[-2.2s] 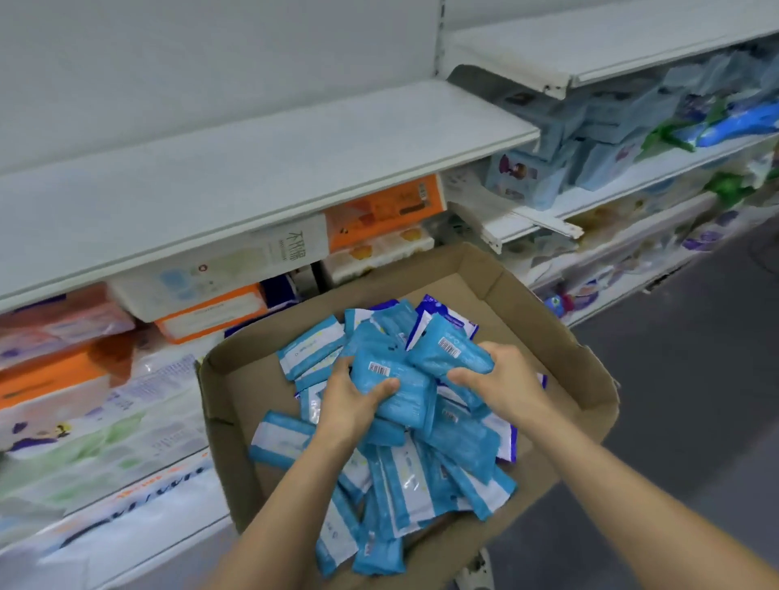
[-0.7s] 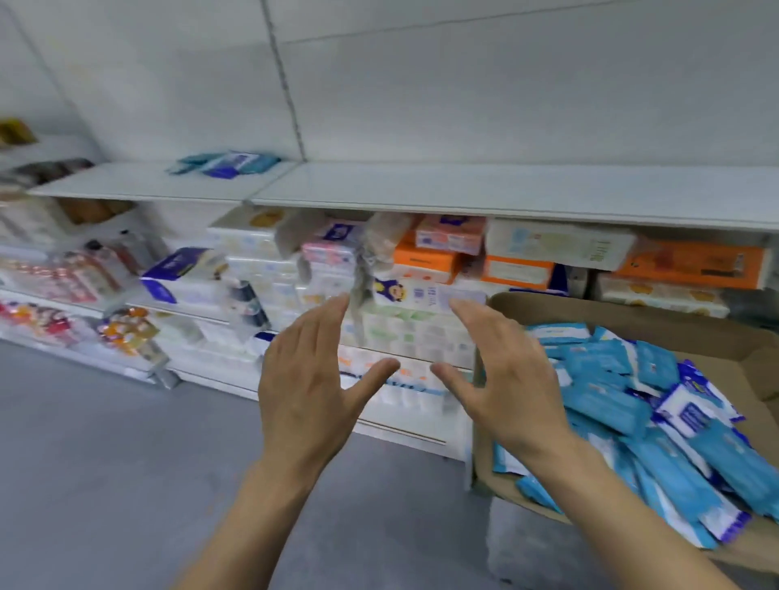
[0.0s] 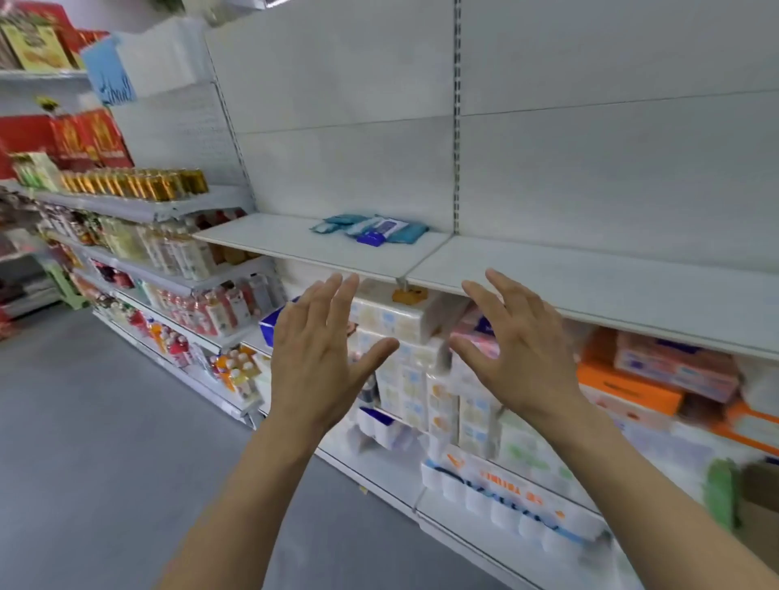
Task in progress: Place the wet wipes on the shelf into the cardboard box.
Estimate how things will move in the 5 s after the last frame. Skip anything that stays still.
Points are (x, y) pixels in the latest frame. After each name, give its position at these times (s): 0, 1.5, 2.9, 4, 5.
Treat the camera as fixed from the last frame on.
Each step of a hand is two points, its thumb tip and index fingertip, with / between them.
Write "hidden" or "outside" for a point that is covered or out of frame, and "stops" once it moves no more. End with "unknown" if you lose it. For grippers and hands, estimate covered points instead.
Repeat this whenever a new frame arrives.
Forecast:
teal wet wipe packs: (341, 223) (346, 221) (332, 201) (664, 474) outside
blue 75% alcohol wipe pack: (380, 231) (389, 239) (372, 224) outside outside
left hand: (388, 328)/(347, 274) (336, 205)/(328, 212) (327, 201)/(326, 191) (674, 498)/(682, 458) outside
right hand: (448, 331)/(463, 286) (370, 224)/(413, 216) (349, 214)/(363, 205) outside outside

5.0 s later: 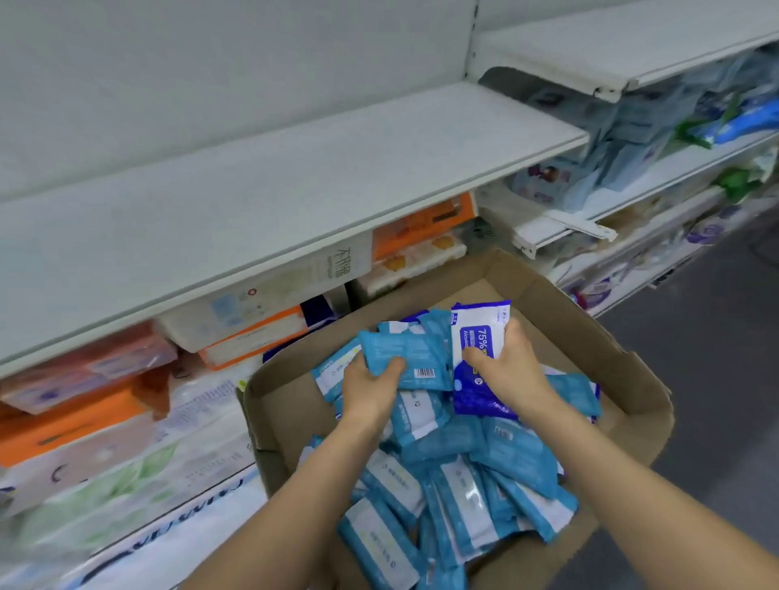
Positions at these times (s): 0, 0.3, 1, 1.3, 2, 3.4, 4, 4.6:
blue 75% alcohol wipe pack: (481, 359) (453, 365) (458, 358) stops
left hand: (401, 358)/(394, 353) (405, 364)/(385, 360) (344, 396)/(276, 365) outside unknown
right hand: (468, 349)/(485, 337) (449, 362)/(451, 351) (394, 371)/(388, 314) (196, 580)/(184, 434) unknown

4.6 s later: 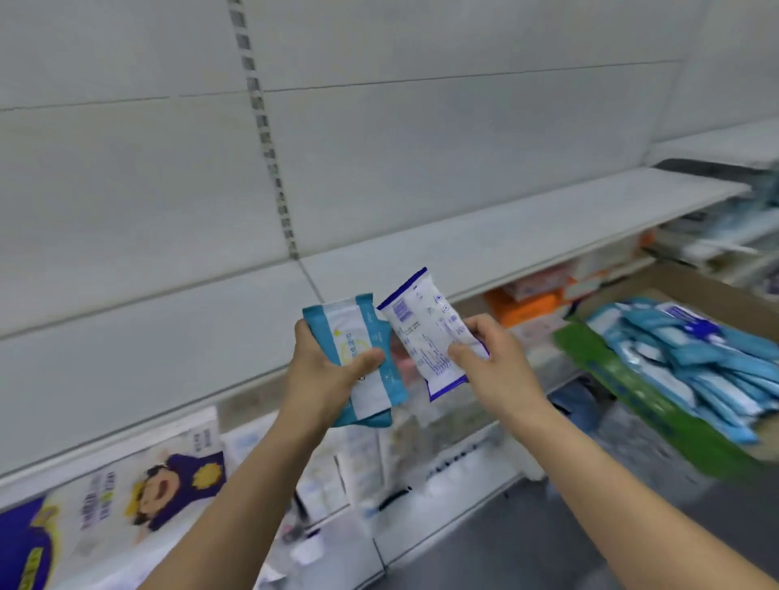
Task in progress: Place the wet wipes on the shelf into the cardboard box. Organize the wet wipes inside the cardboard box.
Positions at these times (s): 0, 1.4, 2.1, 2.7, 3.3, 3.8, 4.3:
teal and white wet wipe packs: (355, 359) (736, 341) (736, 364) (698, 355) (647, 355) (611, 376) (602, 369)
white and blue wipe pack: (428, 332) (770, 340) (724, 410) stops
teal wet wipe pack: hidden hidden hidden (642, 306) (642, 306) (598, 342) (591, 340)
left hand: (391, 359)/(349, 332) (768, 327)/(731, 318) (760, 349)/(738, 349) (711, 342)/(694, 343) (666, 341)/(654, 341) (627, 362)/(615, 361) (618, 357)/(609, 358)
right hand: (465, 351)/(462, 343) outside (755, 334)/(737, 333) (712, 317)/(711, 314) (668, 333)/(661, 330) (599, 334)/(589, 333) (597, 334)/(582, 332)

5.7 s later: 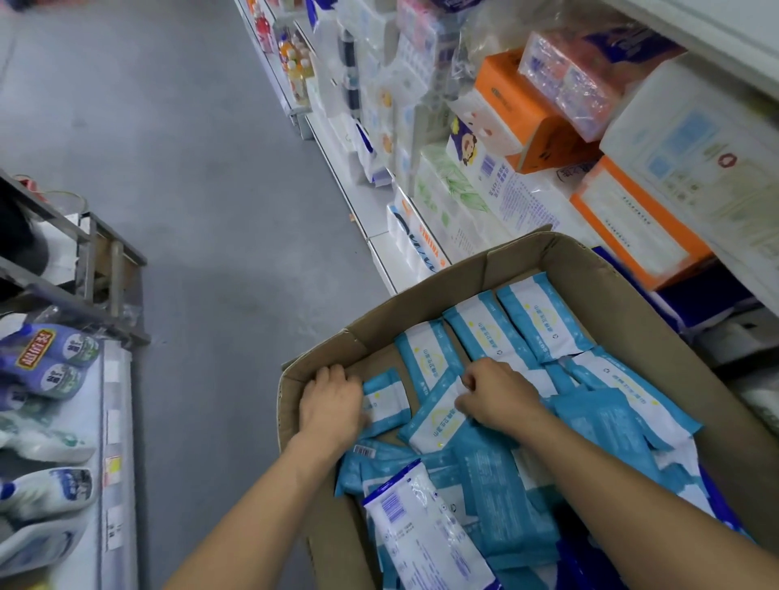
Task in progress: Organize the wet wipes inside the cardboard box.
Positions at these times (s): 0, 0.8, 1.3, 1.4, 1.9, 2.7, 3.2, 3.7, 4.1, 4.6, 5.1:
white and blue wipe pack: (426, 535) (426, 535) (426, 535) (426, 535) (426, 535) (402, 512) (403, 523) stops
teal wet wipe pack: (380, 405) (388, 389) (388, 389) (388, 389) (388, 389) hidden hidden hidden hidden hidden hidden
teal wet wipe pack: (441, 416) (435, 364) stops
teal wet wipe pack: (371, 462) (371, 462) (380, 488) (370, 512) (337, 438) (353, 436) (353, 436) (353, 436) hidden hidden hidden
teal wet wipe pack: hidden hidden (441, 476) (443, 490) (419, 418) (401, 397) (401, 397) hidden hidden hidden hidden
teal wet wipe pack: (505, 493) (505, 493) (505, 493) (505, 493) (505, 493) (505, 493) (492, 485) (396, 411) (358, 403) (369, 404) (362, 427)
teal wet wipe pack: (602, 432) (602, 432) (602, 432) (602, 432) (602, 432) (602, 432) (593, 436) (500, 386) (407, 389) (410, 396) (426, 408)
left hand: (367, 403)/(356, 372) (390, 422)/(372, 392) (380, 461)/(362, 454) (381, 475)/(370, 469) (348, 442)/(347, 428) (427, 505)/(392, 458) (522, 509)/(490, 474) (383, 408)/(385, 403) (358, 421)/(346, 400) (373, 397)/(349, 385) (445, 459)/(424, 429)
right hand: (463, 399)/(474, 395) (454, 368)/(446, 342) (442, 494)/(431, 468) (443, 503)/(442, 491) (444, 417)/(444, 424) (466, 464)/(455, 449) (571, 495)/(635, 422) (499, 389)/(507, 387) (435, 414)/(432, 377) (435, 447)/(425, 400) (529, 443)/(507, 398)

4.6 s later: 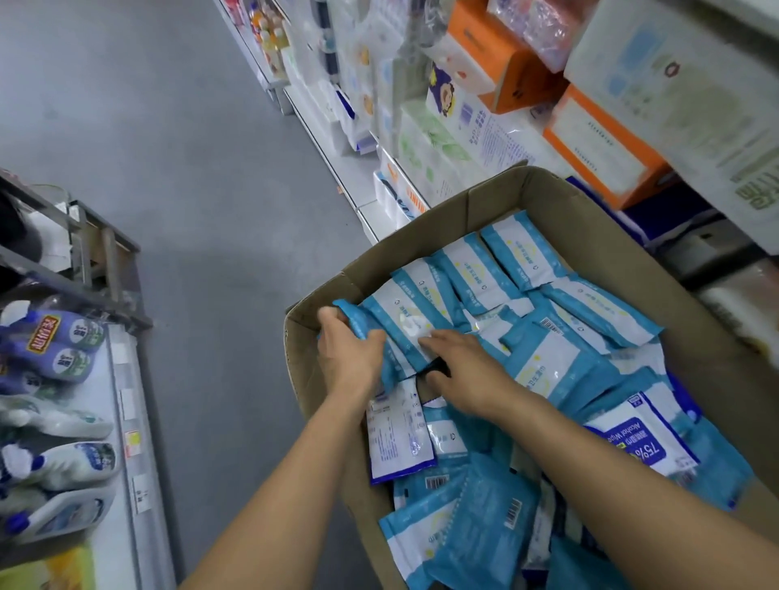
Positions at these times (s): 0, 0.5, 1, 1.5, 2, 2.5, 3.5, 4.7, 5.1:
teal wet wipe pack: (369, 341) (360, 357) stops
teal wet wipe pack: (545, 367) (545, 367) (544, 392) (453, 322) (439, 291) (432, 290) stops
teal wet wipe pack: (562, 335) (562, 335) (550, 353) (544, 318) (481, 269) (491, 272) hidden hidden hidden
teal wet wipe pack: hidden hidden hidden (490, 396) (490, 396) (490, 386) (492, 273) (480, 269) (480, 269)
teal wet wipe pack: hidden hidden hidden hidden hidden (532, 329) (530, 256) stops
teal wet wipe pack: hidden hidden hidden hidden hidden hidden hidden (503, 351) (442, 385)
teal wet wipe pack: hidden hidden hidden hidden hidden hidden hidden (556, 359) (489, 379)
left hand: (371, 330)/(349, 320) (439, 375)/(419, 353) (505, 387)/(495, 384) (436, 324)/(431, 324) (428, 308)/(412, 298) (510, 391)/(486, 382) (521, 307)/(507, 268) (510, 359)/(519, 356) (430, 391)/(441, 388)
right hand: (430, 367)/(419, 331) (513, 354)/(492, 319) (553, 359)/(580, 328) (539, 312)/(554, 316) (491, 299)/(477, 286) (516, 349)/(541, 337) (545, 287)/(530, 255) (527, 339)/(515, 320) (478, 374)/(502, 347)

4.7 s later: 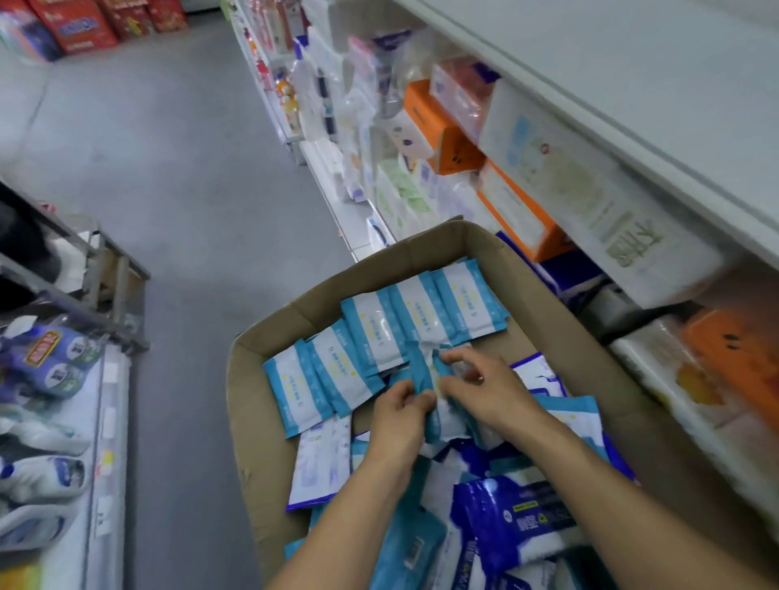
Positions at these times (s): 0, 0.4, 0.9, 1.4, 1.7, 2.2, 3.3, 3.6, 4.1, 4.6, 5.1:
teal wet wipe pack: (416, 387) (369, 416) (294, 383) stops
teal wet wipe pack: (450, 395) (406, 414) (323, 365) (329, 359) stops
teal wet wipe pack: hidden hidden (374, 467) (374, 467) (374, 467) (382, 458) (357, 447) (349, 392) (347, 336) stops
teal wet wipe pack: hidden hidden hidden hidden hidden (436, 490) (421, 472) (411, 396) (378, 322) (393, 319) (393, 319)
left hand: (425, 396)/(434, 393) (354, 422)/(365, 421) (281, 389)/(285, 380) (354, 459)/(317, 438) (353, 481)/(322, 452) (383, 430)/(380, 424) (352, 417)/(338, 424) (330, 364)/(319, 376) (364, 367)/(341, 326) (349, 454)/(316, 419) (383, 547)/(368, 504)
right hand: (440, 377)/(434, 358) (405, 410)/(433, 386) (340, 351)/(338, 348) (377, 434)/(373, 423) (387, 445)/(376, 429) (453, 406)/(445, 397) (415, 426)/(421, 435) (398, 346)/(402, 352) (382, 358)/(375, 313) (393, 398)/(387, 377) (416, 523)/(404, 497)

